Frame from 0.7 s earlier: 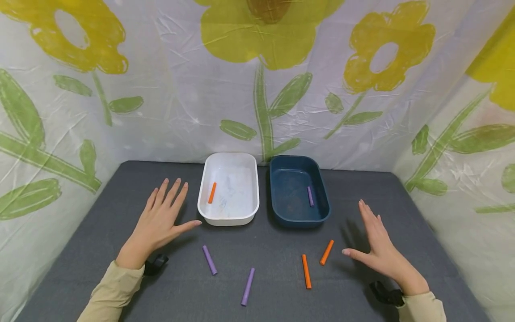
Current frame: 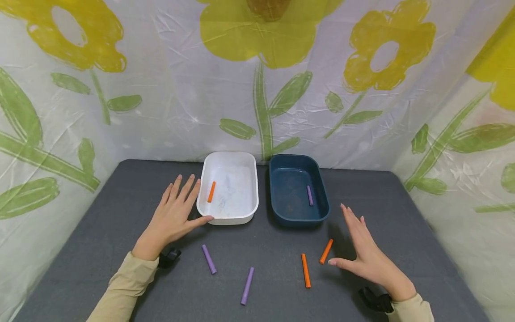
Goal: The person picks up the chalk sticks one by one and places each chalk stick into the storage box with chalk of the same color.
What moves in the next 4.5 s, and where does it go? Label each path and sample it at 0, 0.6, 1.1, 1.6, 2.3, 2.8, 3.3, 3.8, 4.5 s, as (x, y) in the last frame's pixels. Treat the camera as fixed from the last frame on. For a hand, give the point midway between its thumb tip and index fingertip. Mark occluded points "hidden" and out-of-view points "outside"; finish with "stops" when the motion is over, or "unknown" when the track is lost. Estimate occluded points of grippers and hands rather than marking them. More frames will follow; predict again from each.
orange chalk stick: (306, 270) (306, 270) (306, 270) (306, 270) (306, 270) (305, 270) (304, 269) (303, 264) (293, 254)
right hand: (330, 232) (315, 246) (307, 251) (300, 262) (297, 269) (296, 268) (295, 268) (294, 262) (285, 251)

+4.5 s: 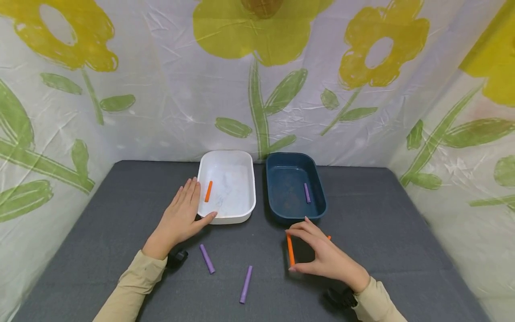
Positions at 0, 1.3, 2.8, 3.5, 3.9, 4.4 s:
orange chalk stick: (291, 251) (267, 223) (240, 192) (228, 188) (224, 186) (226, 184)
right hand: (282, 249) (259, 222) (234, 193) (222, 188) (217, 185) (220, 183)

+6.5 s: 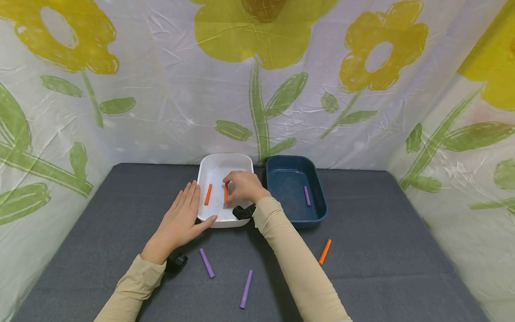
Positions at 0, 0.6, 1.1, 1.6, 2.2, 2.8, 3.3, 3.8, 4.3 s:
right hand: (220, 193) (220, 195) (219, 194) (218, 194) (217, 193) (216, 189) (216, 183) (217, 175) (219, 174)

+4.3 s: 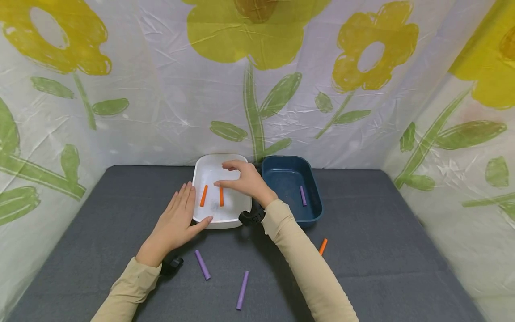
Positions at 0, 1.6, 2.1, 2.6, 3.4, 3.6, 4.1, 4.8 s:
right hand: (214, 175) (238, 212) (250, 230) (275, 229) (321, 220) (323, 226) (317, 243) (311, 247)

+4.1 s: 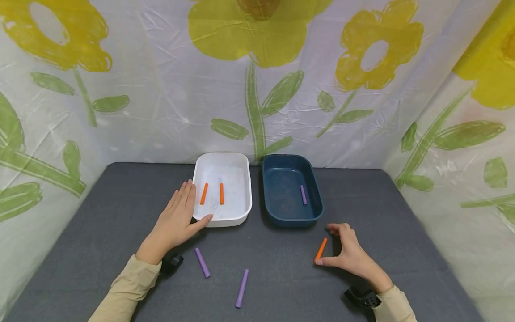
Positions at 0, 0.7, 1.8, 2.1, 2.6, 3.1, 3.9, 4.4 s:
orange chalk stick: (321, 250) (321, 250) (321, 247) (319, 247) (317, 244) (313, 245) (303, 247) (294, 248)
right hand: (317, 242) (311, 247) (310, 245) (309, 245) (308, 242) (305, 244) (295, 246) (286, 247)

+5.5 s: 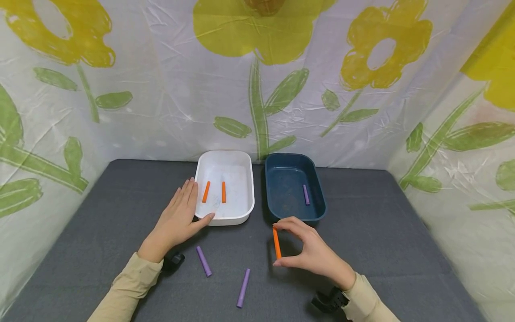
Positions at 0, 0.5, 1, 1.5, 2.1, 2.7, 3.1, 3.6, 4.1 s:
orange chalk stick: (277, 244) (267, 233) (257, 221) (253, 204) (247, 184) (242, 175) (238, 170) (237, 168) (236, 172)
right hand: (268, 244) (260, 232) (249, 221) (246, 204) (240, 184) (235, 174) (231, 169) (229, 168) (228, 172)

